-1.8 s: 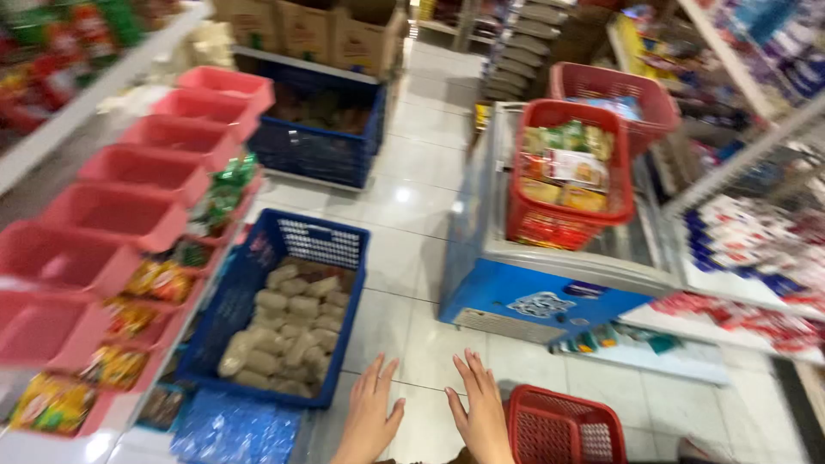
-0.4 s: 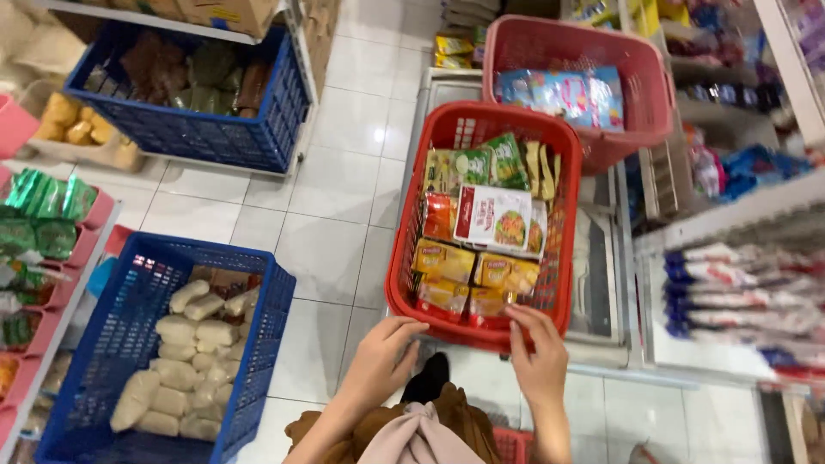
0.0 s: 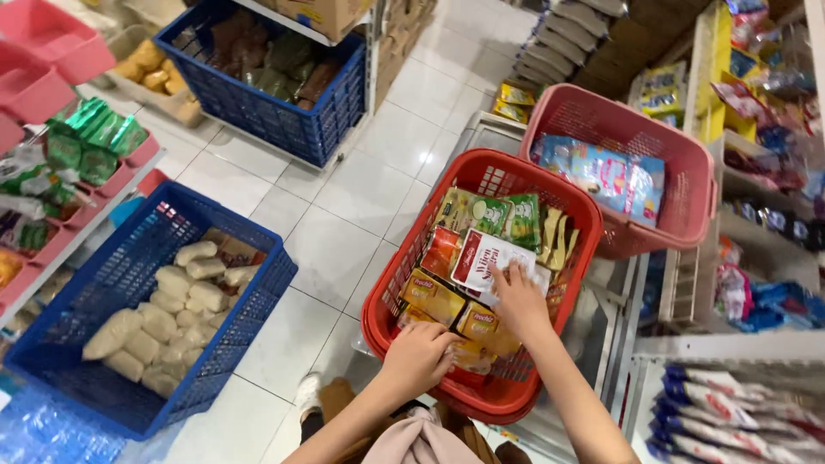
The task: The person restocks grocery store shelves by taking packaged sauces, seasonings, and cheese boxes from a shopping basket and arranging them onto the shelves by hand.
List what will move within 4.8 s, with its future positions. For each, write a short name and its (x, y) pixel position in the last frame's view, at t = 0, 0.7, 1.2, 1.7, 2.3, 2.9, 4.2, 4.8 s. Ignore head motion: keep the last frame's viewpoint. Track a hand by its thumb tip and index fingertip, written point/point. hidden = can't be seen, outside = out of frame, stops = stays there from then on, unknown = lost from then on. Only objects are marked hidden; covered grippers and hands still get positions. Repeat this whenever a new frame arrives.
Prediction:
white and red Wijen Sangrai pouch: (494, 266) (310, 378) outside outside outside outside hidden hidden
left hand: (450, 354)/(455, 339) (287, 375)/(332, 349) outside outside outside outside unknown
right hand: (499, 303)/(492, 262) (329, 438)/(304, 419) outside outside outside outside unknown

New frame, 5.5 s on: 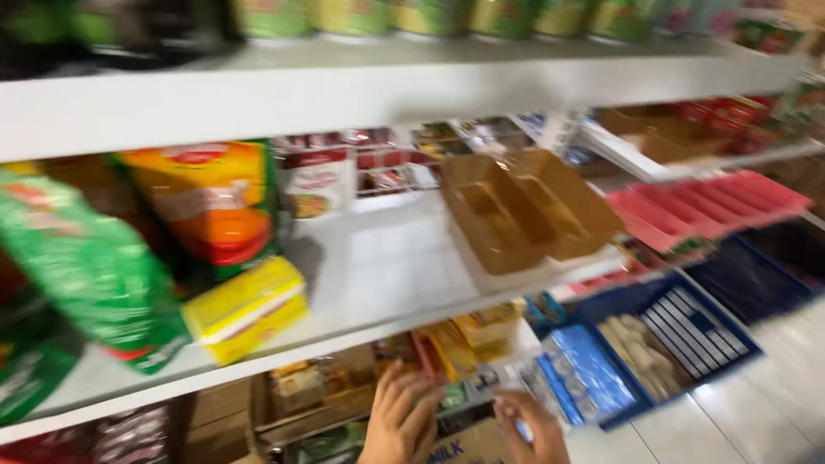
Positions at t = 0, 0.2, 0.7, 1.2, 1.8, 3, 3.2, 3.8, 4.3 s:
left hand: (429, 417)/(435, 396) (499, 451)/(504, 439) outside outside outside outside outside outside outside
right hand: (502, 412)/(499, 391) (570, 463)/(567, 446) outside outside outside outside outside outside outside

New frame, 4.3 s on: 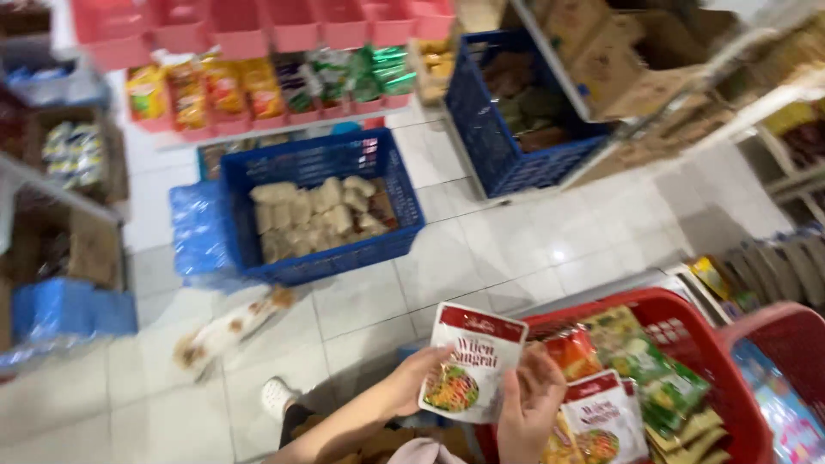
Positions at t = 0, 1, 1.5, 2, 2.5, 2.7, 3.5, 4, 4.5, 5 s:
white and red Wijen Sangrai pouch: (472, 363) outside outside outside hidden hidden hidden hidden hidden hidden
left hand: (450, 346)/(470, 350) outside/(2, 385) outside outside unknown
right hand: (515, 372)/(541, 358) outside outside outside outside unknown

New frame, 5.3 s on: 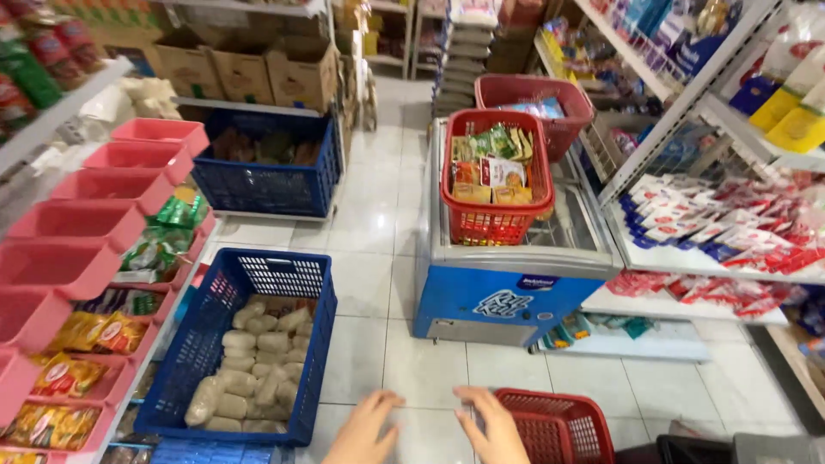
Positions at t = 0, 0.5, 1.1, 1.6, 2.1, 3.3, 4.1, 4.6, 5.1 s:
white and red Wijen Sangrai pouch: (503, 174) (503, 174) (503, 174) (485, 168) (475, 159) (347, 344) outside outside hidden
left hand: (398, 431)/(403, 404) (426, 288)/(432, 275) (479, 172)/(479, 167) (479, 185)/(478, 185) (458, 156)/(465, 158) (334, 364)/(344, 334) outside outside unknown
right hand: (460, 414)/(458, 394) (479, 278)/(478, 266) (490, 149)/(488, 143) (484, 154)/(485, 142) (482, 138)/(476, 137) (334, 321)/(302, 306) outside outside unknown

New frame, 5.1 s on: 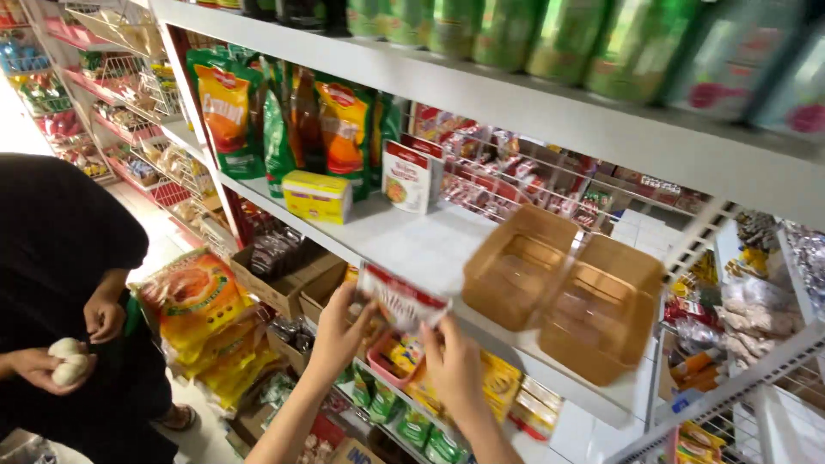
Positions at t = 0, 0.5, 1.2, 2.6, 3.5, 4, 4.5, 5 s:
white and red Wijen Sangrai pouch: (402, 300) (398, 214) (426, 200) stops
left hand: (373, 311)/(365, 291) (376, 231)/(348, 200) (372, 286)/(383, 255) outside unknown
right hand: (424, 331)/(430, 326) (406, 222)/(410, 219) (423, 258)/(441, 231) outside unknown

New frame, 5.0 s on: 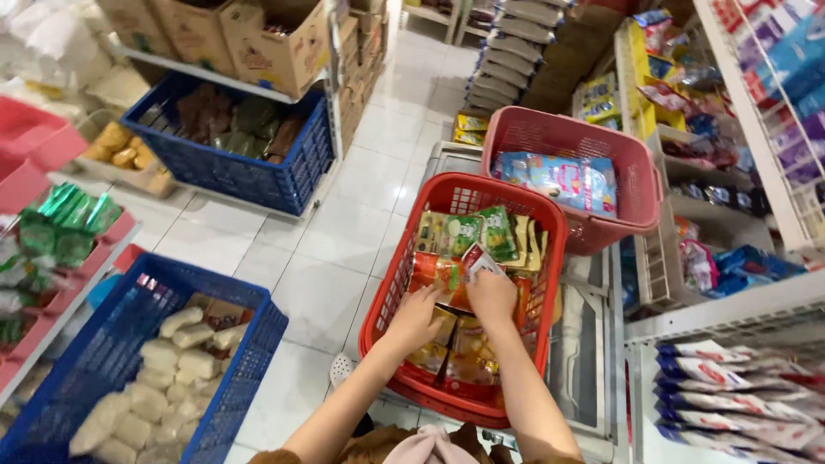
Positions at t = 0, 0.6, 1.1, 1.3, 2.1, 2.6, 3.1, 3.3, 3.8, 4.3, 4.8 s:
white and red Wijen Sangrai pouch: (482, 267) (270, 416) outside outside outside hidden hidden hidden hidden hidden hidden
left hand: (442, 320)/(439, 287) (276, 412)/(296, 376) outside outside outside unknown
right hand: (473, 282)/(480, 283) outside/(211, 437) outside outside outside unknown

